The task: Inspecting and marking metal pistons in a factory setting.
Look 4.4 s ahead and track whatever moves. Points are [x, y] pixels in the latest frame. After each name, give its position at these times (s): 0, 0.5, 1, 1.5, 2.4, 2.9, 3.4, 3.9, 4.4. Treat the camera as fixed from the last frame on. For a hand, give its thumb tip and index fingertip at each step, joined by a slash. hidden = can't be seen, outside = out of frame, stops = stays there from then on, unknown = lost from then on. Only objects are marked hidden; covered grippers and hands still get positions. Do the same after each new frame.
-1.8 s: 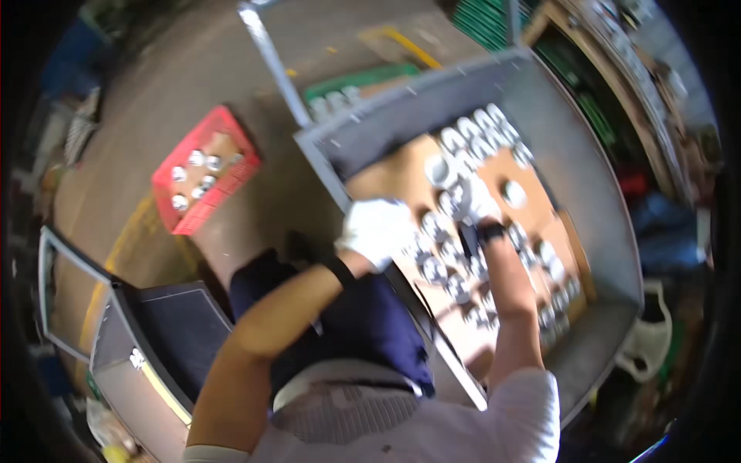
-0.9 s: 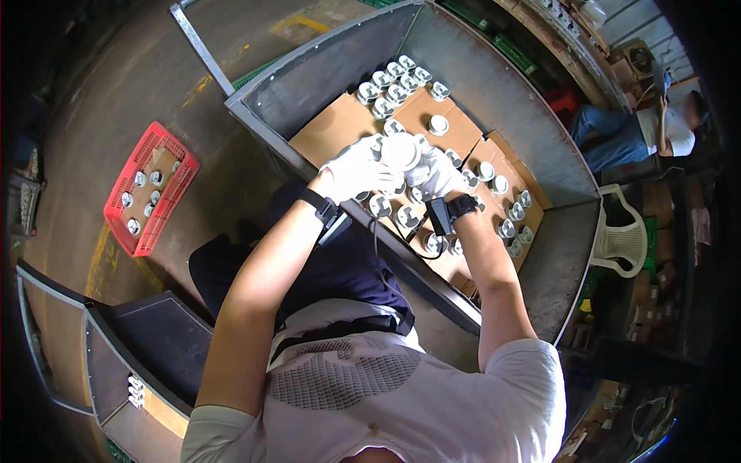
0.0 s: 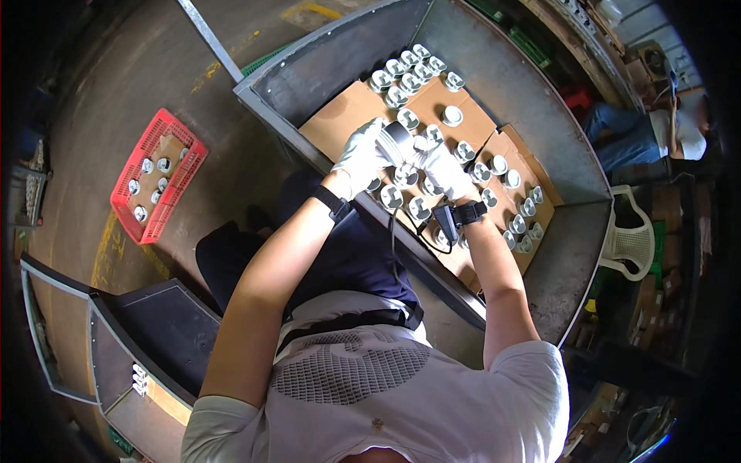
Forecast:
silver metal piston: [395, 142] [397, 140] [397, 144] [401, 138] [391, 141] [418, 129] [358, 135] [349, 136] [349, 136]
silver metal piston: [396, 96] [396, 96] [396, 96] [396, 96] [396, 96] [396, 96] [396, 96] [395, 95] [383, 81]
left hand: [391, 135]/[394, 125] [392, 126]/[399, 120] [407, 136]/[404, 114] [417, 163]/[402, 121] [404, 165]/[386, 122] [326, 118]/[321, 106] [329, 127]/[329, 116] stops
right hand: [414, 156]/[408, 142] [411, 160]/[405, 147] [417, 155]/[413, 147] [429, 128]/[422, 134] [402, 146]/[398, 141] [425, 131]/[426, 133] [355, 139]/[357, 138] [391, 100]/[393, 103] [400, 97]/[398, 99]

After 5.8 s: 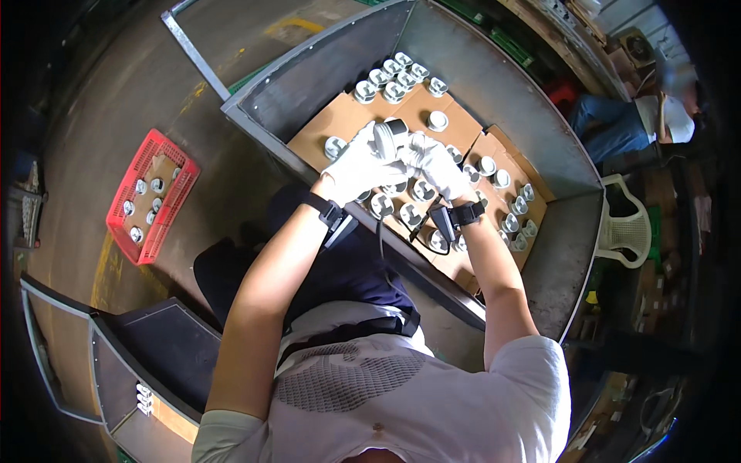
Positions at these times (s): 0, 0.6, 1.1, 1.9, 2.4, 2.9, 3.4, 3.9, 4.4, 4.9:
silver metal piston: [390, 138] [386, 150] [384, 148] [386, 145] [381, 141] [381, 140] [387, 142] [367, 130] [391, 140] [463, 131]
left hand: [406, 175]/[400, 136] [379, 128]/[393, 129] [379, 131]/[398, 126] [406, 172]/[408, 143] [392, 166]/[397, 147] [392, 143]/[385, 120] [394, 155]/[393, 129] [375, 142]/[379, 134] [365, 147]/[355, 124] [336, 157]/[347, 138]
right hand: [406, 152]/[399, 146] [404, 164]/[397, 159] [412, 166]/[405, 155] [419, 130]/[407, 133] [427, 140]/[418, 140] [417, 147]/[410, 150] [412, 155]/[407, 150] [401, 152]/[406, 131] [391, 149]/[397, 142] [463, 134]/[461, 137]

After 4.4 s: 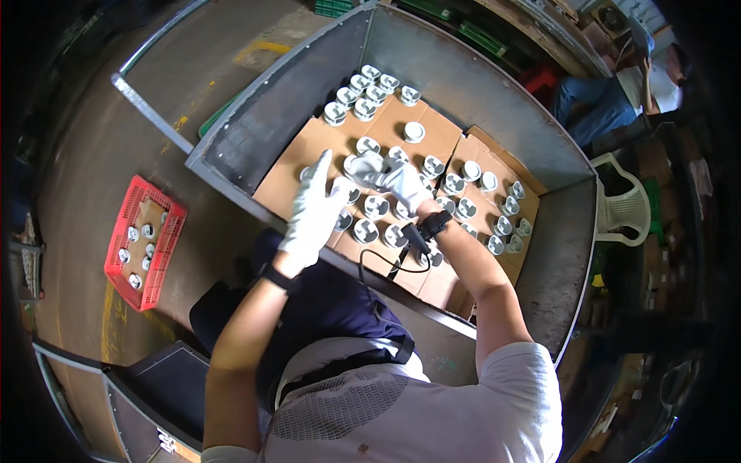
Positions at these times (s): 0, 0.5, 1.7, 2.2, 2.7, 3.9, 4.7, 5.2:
silver metal piston: [365, 169] [446, 139] [440, 141] stops
silver metal piston: [335, 113] [335, 113] [338, 108] [333, 113] [378, 129] [351, 192] [347, 198] [338, 190]
left hand: [337, 182]/[325, 158] [309, 197]/[317, 176] [316, 210]/[319, 186] [324, 205]/[324, 186] [320, 195]/[319, 192] [343, 166]/[351, 158] [375, 208]/[360, 157] [372, 204]/[361, 167]
right hand: [368, 177]/[374, 166] [447, 141]/[445, 143] [333, 115]/[338, 115] [361, 118]/[357, 119] [391, 149]/[390, 142] [378, 184]/[370, 176] [367, 170]/[363, 174] [401, 155]/[390, 159]

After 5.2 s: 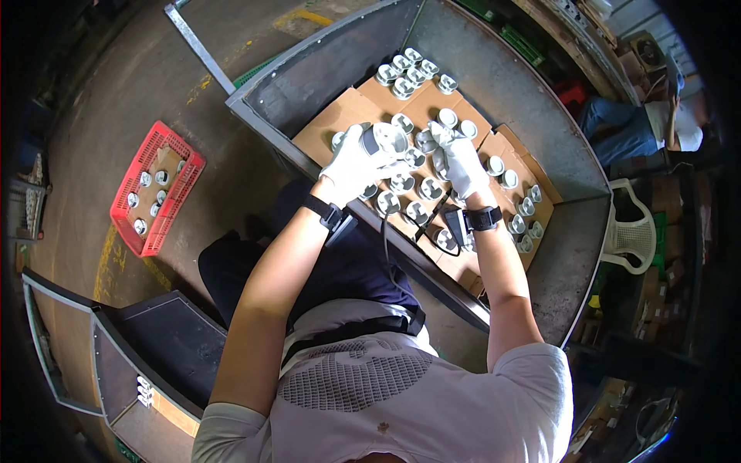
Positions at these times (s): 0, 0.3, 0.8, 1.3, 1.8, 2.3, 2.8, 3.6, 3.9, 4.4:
silver metal piston: [384, 142] [384, 142] [385, 142] [366, 122] [357, 120] stops
silver metal piston: [403, 88] [403, 88] [403, 88] [403, 88] [403, 88] [395, 92] [405, 100] [415, 147] [394, 154] [394, 150]
left hand: [404, 169]/[397, 134] [397, 169]/[388, 137] [383, 150]/[375, 126] [305, 129]/[308, 113] [317, 132]/[322, 110] [307, 144]/[318, 117] [315, 134]/[318, 120] [402, 154]/[406, 145] [391, 141]/[399, 133] [394, 138]/[404, 128]
right hand: [436, 130]/[424, 132] [430, 133]/[421, 138] [397, 145]/[391, 141] [365, 134]/[372, 137] [378, 115]/[384, 117] [398, 89]/[392, 94] [409, 121]/[408, 119] [428, 155]/[422, 145] [409, 166]/[403, 156] [408, 161]/[404, 151]

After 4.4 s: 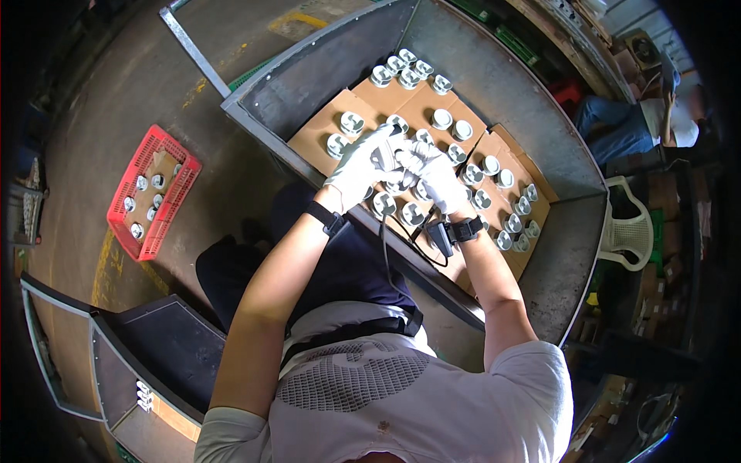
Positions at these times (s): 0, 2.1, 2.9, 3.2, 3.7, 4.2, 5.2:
silver metal piston: [388, 152] [392, 136] [368, 107] stops
silver metal piston: [381, 76] [381, 76] [381, 76] [381, 76] [387, 75] [392, 91] [412, 156]
left hand: [388, 138]/[398, 129] [354, 142]/[350, 118] [325, 142]/[331, 121] [327, 152]/[334, 129] [329, 151]/[335, 127] [323, 142]/[326, 127] [411, 183]/[419, 158]
right hand: [402, 161]/[398, 152] [402, 166]/[399, 168] [381, 115]/[383, 118] [382, 92]/[389, 94] [381, 77]/[380, 78] [398, 114]/[399, 112] [426, 163]/[417, 158]

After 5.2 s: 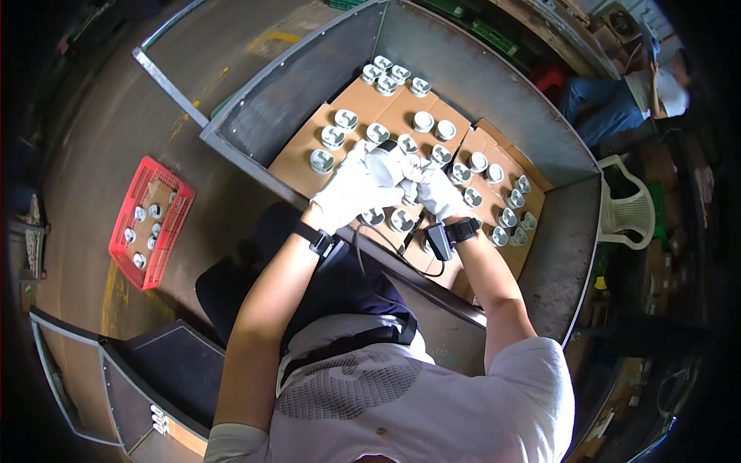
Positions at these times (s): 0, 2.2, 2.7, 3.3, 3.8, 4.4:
silver metal piston: [386, 164] [373, 165] [374, 170] [367, 153] [361, 153] [344, 153]
left hand: [389, 191]/[394, 165] [388, 191]/[377, 151] [388, 190]/[383, 153] [365, 168]/[370, 164] [364, 175]/[372, 170] [368, 175]/[377, 171]
right hand: [404, 169]/[395, 165] [392, 179]/[392, 164] [387, 162]/[395, 164] [391, 152]/[388, 153] [379, 153]/[378, 157] [470, 197]/[472, 199]

